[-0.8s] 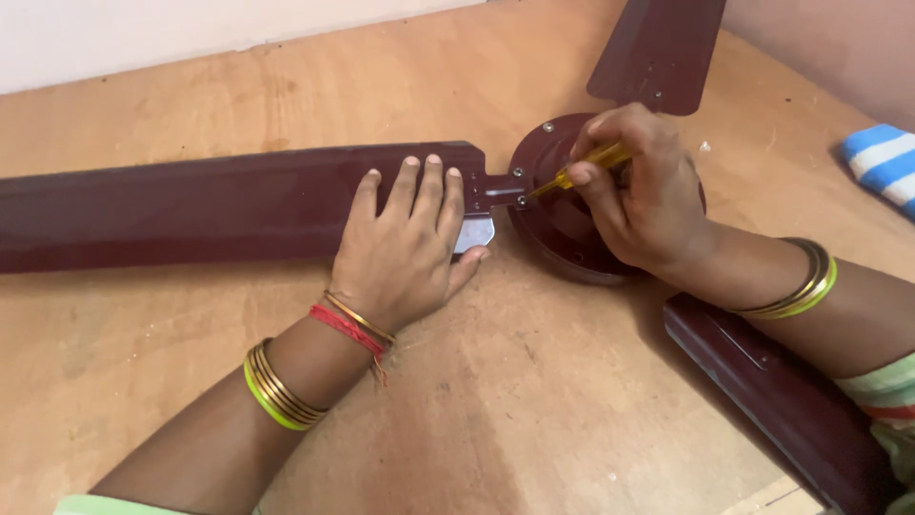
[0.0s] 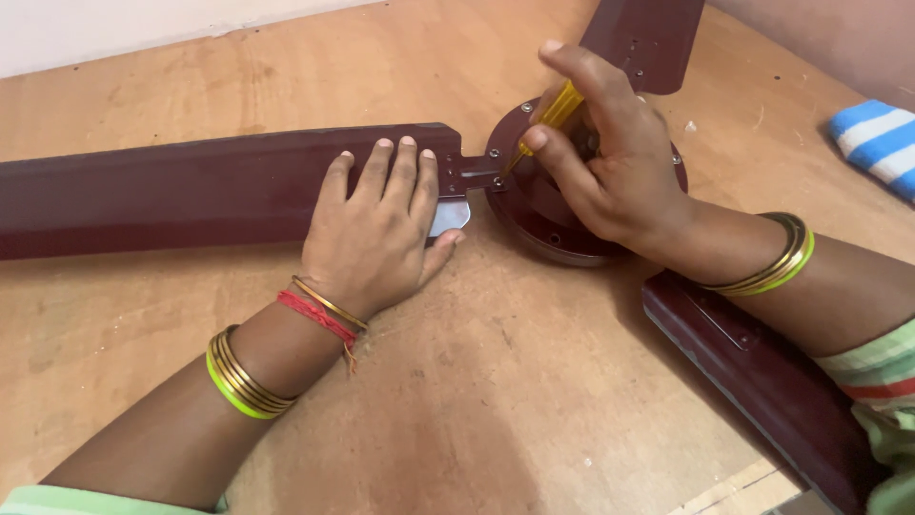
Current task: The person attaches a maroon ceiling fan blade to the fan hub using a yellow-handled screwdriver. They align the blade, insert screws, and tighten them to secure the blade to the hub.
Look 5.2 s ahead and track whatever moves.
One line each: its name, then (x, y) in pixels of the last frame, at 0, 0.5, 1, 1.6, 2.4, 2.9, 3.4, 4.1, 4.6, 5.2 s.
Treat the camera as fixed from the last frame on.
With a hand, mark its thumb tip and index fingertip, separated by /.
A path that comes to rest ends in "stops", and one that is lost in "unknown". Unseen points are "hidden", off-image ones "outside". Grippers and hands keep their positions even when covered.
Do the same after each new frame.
yellow-handled screwdriver: (548, 120) (535, 126) (530, 126) (525, 127) (531, 122) (539, 122) (527, 118) (534, 122) (531, 111) (521, 114)
right hand: (539, 132)/(557, 55) (534, 135)/(546, 65) (548, 132)/(545, 51) (537, 132)/(533, 59) (522, 125)/(540, 58) (533, 132)/(560, 64) (541, 120)/(542, 46) (527, 130)/(556, 60) (547, 112)/(563, 22) (512, 126)/(522, 39)

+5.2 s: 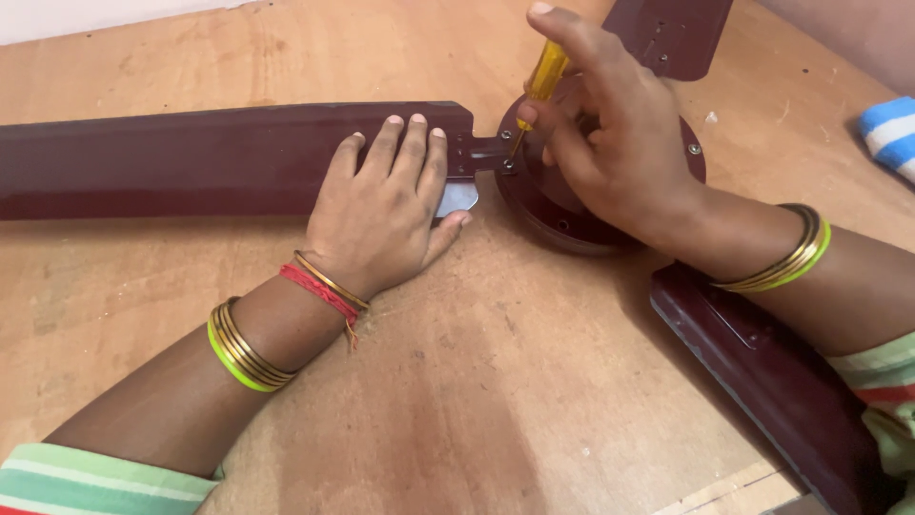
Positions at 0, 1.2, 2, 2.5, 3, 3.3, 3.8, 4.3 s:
yellow-handled screwdriver: (538, 94) (554, 84) (552, 84) (557, 84) (555, 86) (548, 89) (539, 76) (538, 76)
right hand: (527, 108)/(544, 14) (530, 95)/(573, 17) (524, 99)/(568, 30) (524, 95)/(567, 35) (523, 102)/(564, 39) (516, 104)/(553, 31) (531, 87)/outside (536, 87)/outside

